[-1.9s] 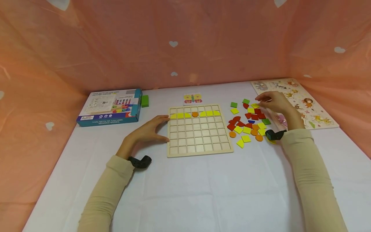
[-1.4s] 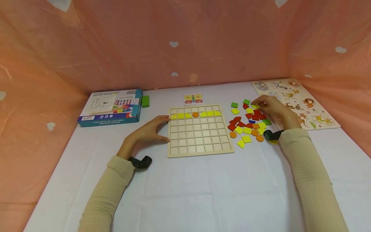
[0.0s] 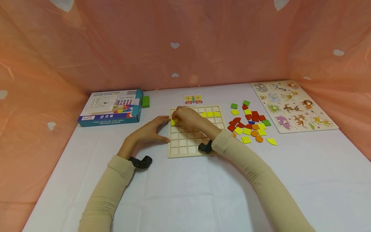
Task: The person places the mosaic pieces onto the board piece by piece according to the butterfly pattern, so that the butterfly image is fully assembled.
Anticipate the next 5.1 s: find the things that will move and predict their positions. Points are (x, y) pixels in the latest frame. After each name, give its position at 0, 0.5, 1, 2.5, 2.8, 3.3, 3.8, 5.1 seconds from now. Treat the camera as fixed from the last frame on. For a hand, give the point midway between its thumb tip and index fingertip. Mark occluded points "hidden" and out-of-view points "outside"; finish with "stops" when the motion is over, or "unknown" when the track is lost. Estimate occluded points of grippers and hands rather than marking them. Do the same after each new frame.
orange round tile: (254, 133) (254, 133) hidden (254, 132) (254, 132) (207, 102) (182, 121) (182, 122)
right hand: (172, 122) (171, 122) (215, 106) (252, 133) (252, 133) (205, 105) (179, 121) (184, 116)

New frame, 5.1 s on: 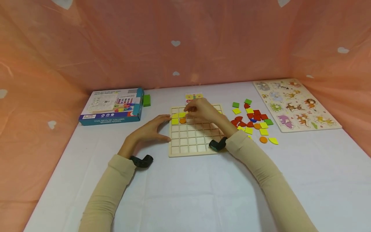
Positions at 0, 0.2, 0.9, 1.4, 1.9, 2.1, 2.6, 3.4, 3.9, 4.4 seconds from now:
yellow square tile: (237, 111) (237, 111) (237, 110) (195, 110) (189, 120) stops
green square tile: (236, 104) (236, 104) (236, 104) (236, 104) (236, 104) (236, 104) (227, 105) (214, 105) (197, 119) (197, 120)
right hand: (185, 115) (205, 109) (233, 110) (193, 110) (186, 121) (186, 121) (218, 99) (210, 106) (194, 120) (195, 120)

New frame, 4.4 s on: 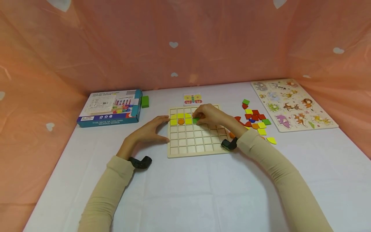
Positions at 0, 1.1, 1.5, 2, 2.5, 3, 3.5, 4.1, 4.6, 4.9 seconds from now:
yellow square tile: (249, 111) (248, 111) (248, 110) (208, 109) (203, 119) stops
orange round tile: (232, 135) (232, 135) (232, 135) (232, 135) (232, 135) (232, 135) (232, 134) (217, 115) (211, 119) (211, 119)
right hand: (193, 120) (247, 111) (246, 109) (208, 109) (201, 120) (214, 122) (229, 135) (214, 117) (207, 120) (208, 119)

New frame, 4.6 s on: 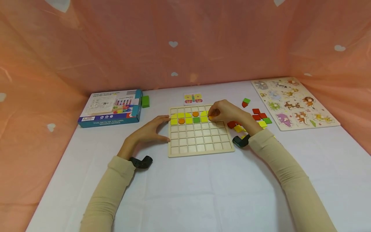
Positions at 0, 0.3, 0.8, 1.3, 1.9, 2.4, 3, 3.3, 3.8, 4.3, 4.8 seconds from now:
yellow square tile: (238, 129) (238, 129) (238, 129) (238, 129) (238, 129) (238, 129) (236, 128) (238, 127) (237, 126) (219, 111) (217, 115)
right hand: (208, 119) (208, 118) (235, 112) (242, 125) (235, 127) (236, 129) (236, 128) (235, 128) (235, 128) (217, 112) (213, 116)

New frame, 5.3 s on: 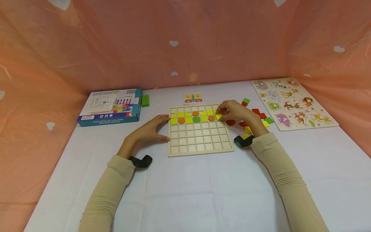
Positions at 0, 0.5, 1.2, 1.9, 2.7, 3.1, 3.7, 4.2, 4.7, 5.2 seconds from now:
yellow quarter-circle tile: (272, 139) (272, 139) (272, 139) (272, 139) (272, 138) (257, 131) (182, 120) (177, 126) (173, 127) (173, 127)
right hand: (216, 118) (216, 118) (232, 98) (257, 126) (269, 141) (255, 134) (181, 123) (173, 128) stops

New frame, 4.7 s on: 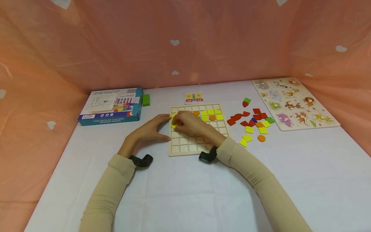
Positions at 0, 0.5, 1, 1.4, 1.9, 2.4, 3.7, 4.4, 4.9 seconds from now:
yellow square tile: (249, 130) (249, 130) (249, 130) (249, 130) (249, 130) (248, 129) (182, 125) stops
right hand: (171, 127) (172, 127) (173, 124) (207, 117) (247, 129) (244, 130) (178, 126) (179, 127) (209, 112)

